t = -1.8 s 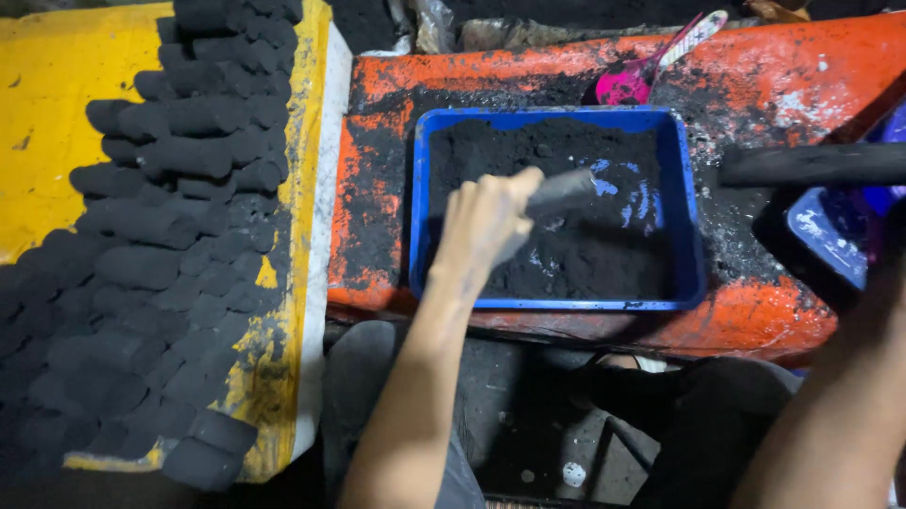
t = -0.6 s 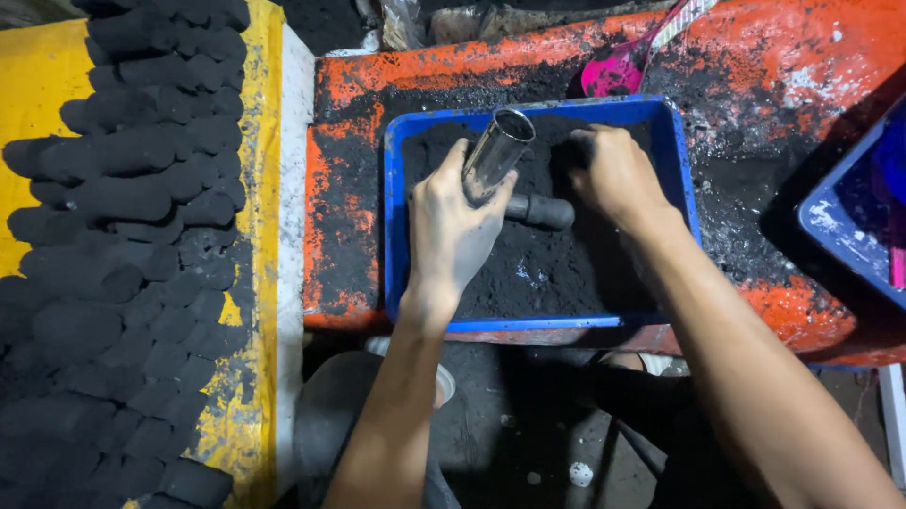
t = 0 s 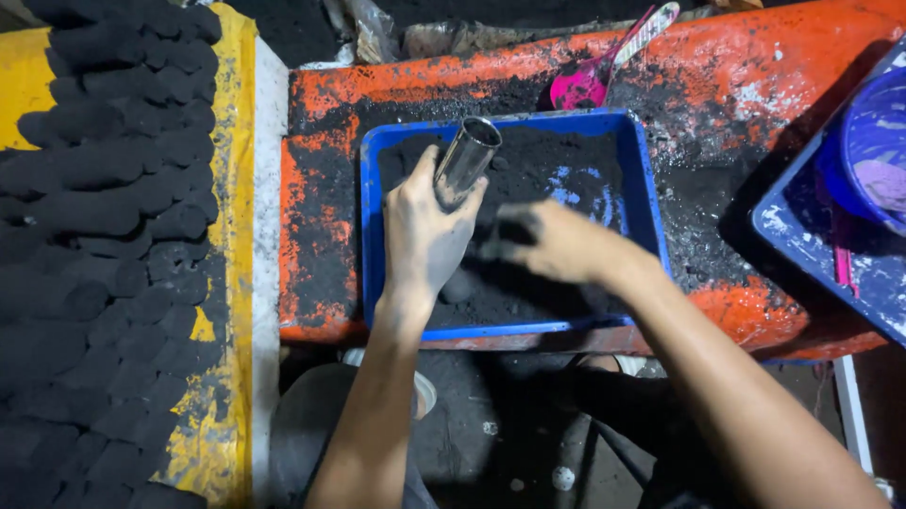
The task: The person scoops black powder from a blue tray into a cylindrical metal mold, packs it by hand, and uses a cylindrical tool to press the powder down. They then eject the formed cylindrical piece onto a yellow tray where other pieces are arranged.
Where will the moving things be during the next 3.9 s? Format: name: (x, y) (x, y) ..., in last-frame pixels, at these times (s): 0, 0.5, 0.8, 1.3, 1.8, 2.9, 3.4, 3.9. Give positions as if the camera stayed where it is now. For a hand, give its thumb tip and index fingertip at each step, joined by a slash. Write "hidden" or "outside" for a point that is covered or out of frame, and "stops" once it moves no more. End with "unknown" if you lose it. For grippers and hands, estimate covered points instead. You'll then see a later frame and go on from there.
cylindrical metal mold tube: (466, 161) (471, 158) (469, 155) (469, 155) (476, 161) (482, 164) (487, 166) (492, 169)
left hand: (480, 184)/(448, 151) (493, 180)/(471, 162) (492, 178)/(469, 166) (493, 175)/(473, 171) (499, 182)/(480, 171) (503, 192)/(472, 162) (504, 192)/(485, 180) (507, 195)/(489, 186)
right hand: (487, 260)/(475, 219) (504, 241)/(485, 217) (567, 208)/(565, 187) (585, 199)/(578, 169) (576, 194)/(581, 155) (569, 193)/(561, 164) (582, 186)/(580, 176) (563, 234)/(548, 205)

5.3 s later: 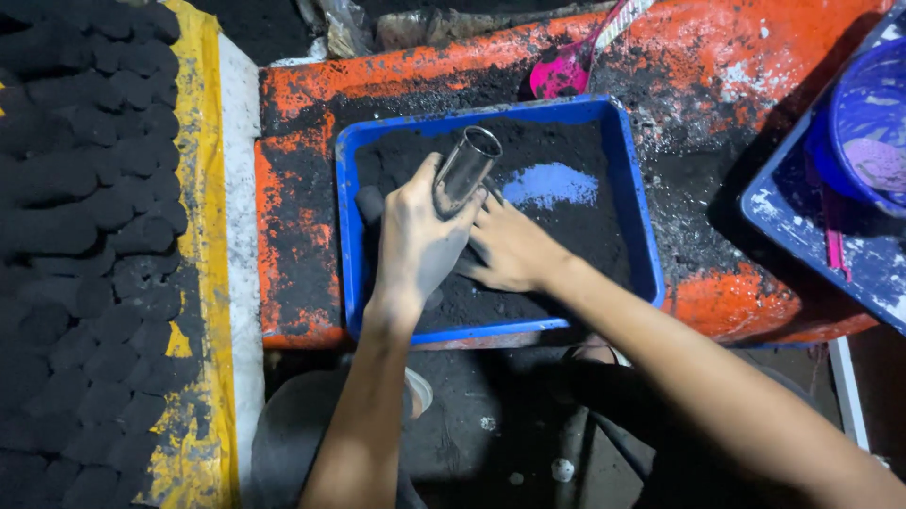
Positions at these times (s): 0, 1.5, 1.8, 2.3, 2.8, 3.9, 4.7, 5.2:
left hand: (479, 198)/(457, 164) (481, 190)/(442, 151) (476, 189)/(453, 158) (484, 185)/(466, 179) (490, 192)/(472, 170) (490, 179)/(466, 151) (495, 181)/(469, 149) (495, 181)/(480, 164)
right hand: (464, 277)/(439, 221) (464, 269)/(448, 239) (515, 212)/(508, 188) (557, 173)/(547, 143) (509, 193)/(510, 167) (568, 184)/(559, 158) (612, 253)/(606, 235) (584, 265)/(597, 254)

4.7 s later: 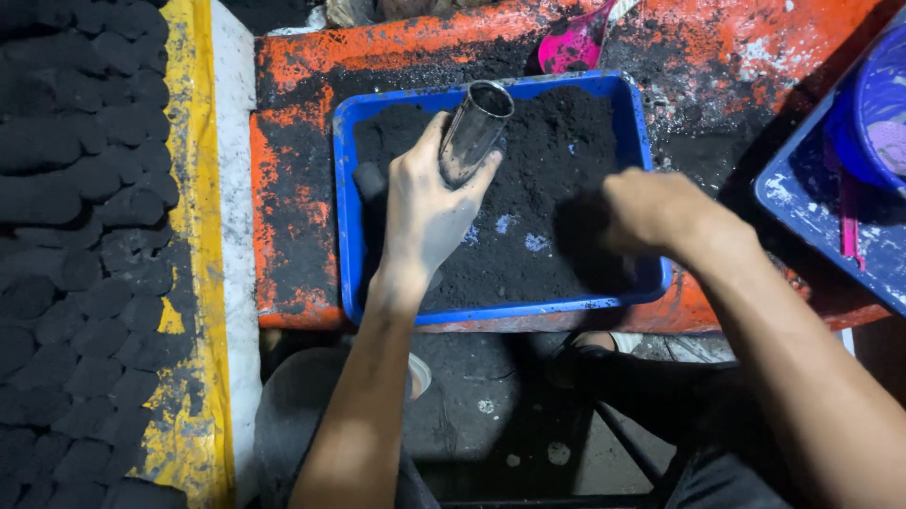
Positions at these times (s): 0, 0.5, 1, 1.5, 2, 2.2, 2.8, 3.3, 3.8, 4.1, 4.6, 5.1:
left hand: (498, 153)/(471, 118) (498, 153)/(482, 135) (499, 154)/(480, 136) (500, 158)/(476, 127) (499, 157)/(469, 120) (495, 157)/(474, 132) (497, 157)/(476, 134) (499, 161)/(474, 126) (495, 156)/(472, 126) (495, 156)/(476, 127) (495, 154)/(480, 134) (494, 155)/(478, 141)
right hand: (618, 236)/(613, 217) (589, 247)/(603, 236) (548, 225)/(537, 122) (510, 197)/(499, 165) (533, 145)/(534, 150) (546, 157)/(546, 114) (528, 229)/(506, 131) (493, 204)/(501, 195) (540, 250)/(546, 230) (529, 272)/(533, 268) (578, 191)/(556, 122) (520, 170)/(518, 151)

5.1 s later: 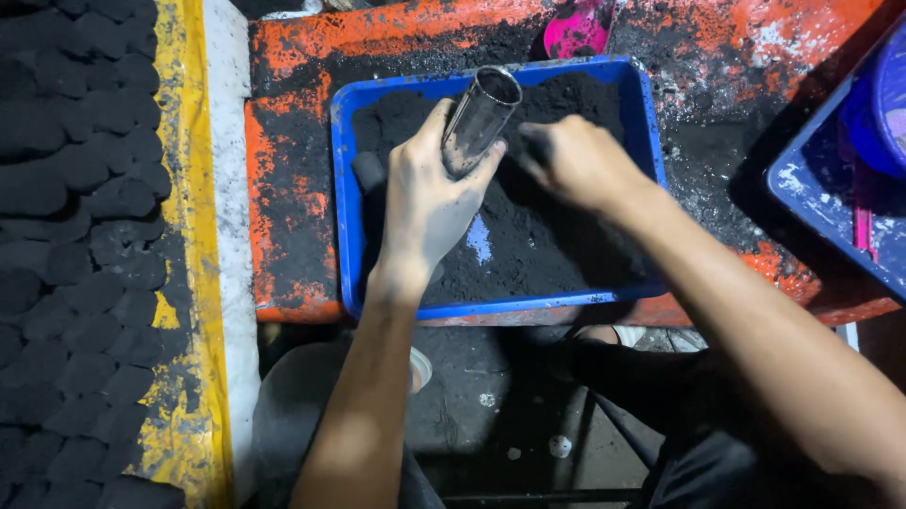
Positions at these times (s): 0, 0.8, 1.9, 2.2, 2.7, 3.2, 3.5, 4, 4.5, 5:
cylindrical metal mold tube: (480, 120) (479, 129) (467, 174) (455, 166) (468, 162) (465, 163) (471, 169) (475, 170) (481, 173) (486, 175)
left hand: (500, 144)/(483, 129) (492, 153)/(475, 130) (499, 189)/(461, 139) (484, 179)/(452, 134) (501, 177)/(471, 129) (497, 178)/(472, 132) (500, 186)/(478, 139) (502, 184)/(479, 137) (509, 191)/(492, 148) (513, 193)/(498, 154)
right hand: (525, 161)/(522, 141) (569, 212)/(539, 142) (532, 244)/(507, 215) (572, 205)/(585, 134) (531, 195)/(580, 125) (579, 192)/(562, 162) (514, 300)/(489, 216) (532, 230)/(533, 153) (585, 251)/(574, 172) (562, 190)/(562, 184)

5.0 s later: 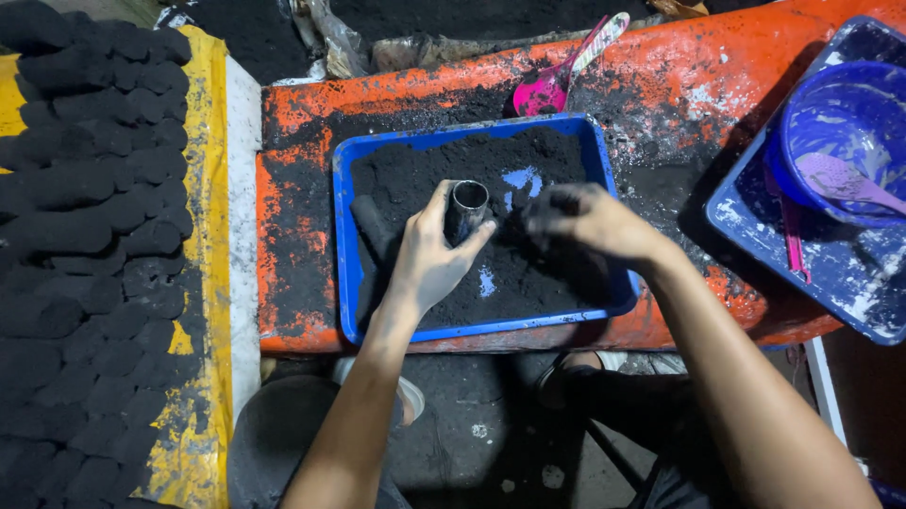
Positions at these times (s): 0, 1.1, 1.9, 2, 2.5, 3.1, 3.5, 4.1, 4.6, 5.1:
cylindrical metal mold tube: (466, 212) (507, 233) (462, 220) (467, 217) (486, 227) (486, 230) (480, 221) stops
left hand: (488, 226)/(474, 195) (513, 250)/(499, 203) (484, 242)/(461, 206) (489, 235)/(466, 199) (509, 238)/(482, 202) (503, 243)/(475, 220) (506, 232)/(477, 221) (502, 225)/(475, 216) (502, 236)/(472, 204) (496, 231)/(468, 219)
right hand: (530, 223)/(531, 219) (535, 128)/(489, 147) (500, 310)/(496, 278) (496, 311)/(495, 290) (557, 135)/(550, 148) (558, 112)/(499, 128) (530, 203)/(545, 150) (498, 239)/(493, 213) (544, 107)/(535, 157) (511, 154)/(508, 143)

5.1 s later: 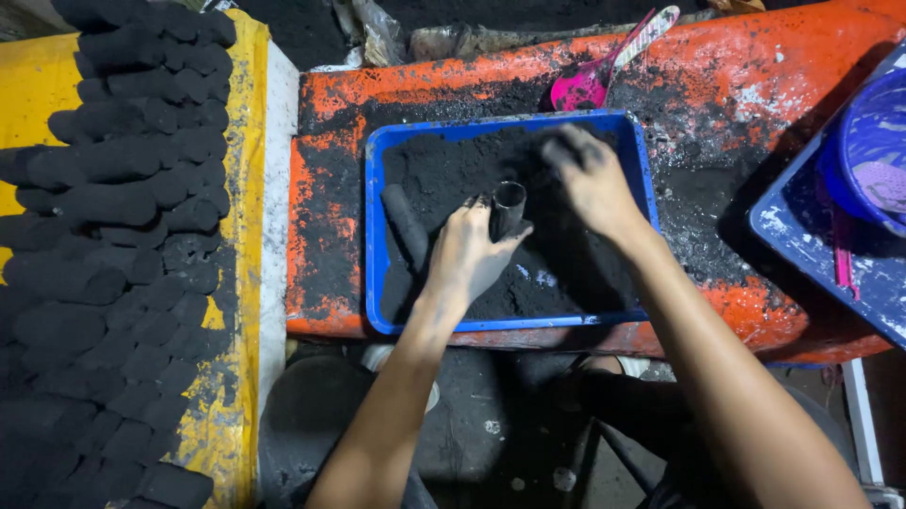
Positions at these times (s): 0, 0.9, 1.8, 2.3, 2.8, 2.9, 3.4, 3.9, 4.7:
cylindrical metal mold tube: (507, 211) (497, 206) (531, 221) (512, 212) (511, 210) (508, 211) (529, 220) (521, 220) (515, 215)
left hand: (527, 225)/(499, 212) (520, 223)/(491, 207) (533, 246)/(515, 200) (523, 233)/(497, 194) (524, 231)/(499, 211) (529, 232)/(500, 204) (534, 241)/(508, 199) (534, 246)/(507, 218) (528, 232)/(509, 201)
right hand: (546, 148)/(544, 136) (555, 272)/(548, 242) (605, 112)/(522, 157) (554, 308)/(569, 248) (521, 297)/(530, 290) (538, 265)/(557, 261) (604, 94)/(569, 134) (545, 127)/(535, 135) (542, 297)/(540, 254)

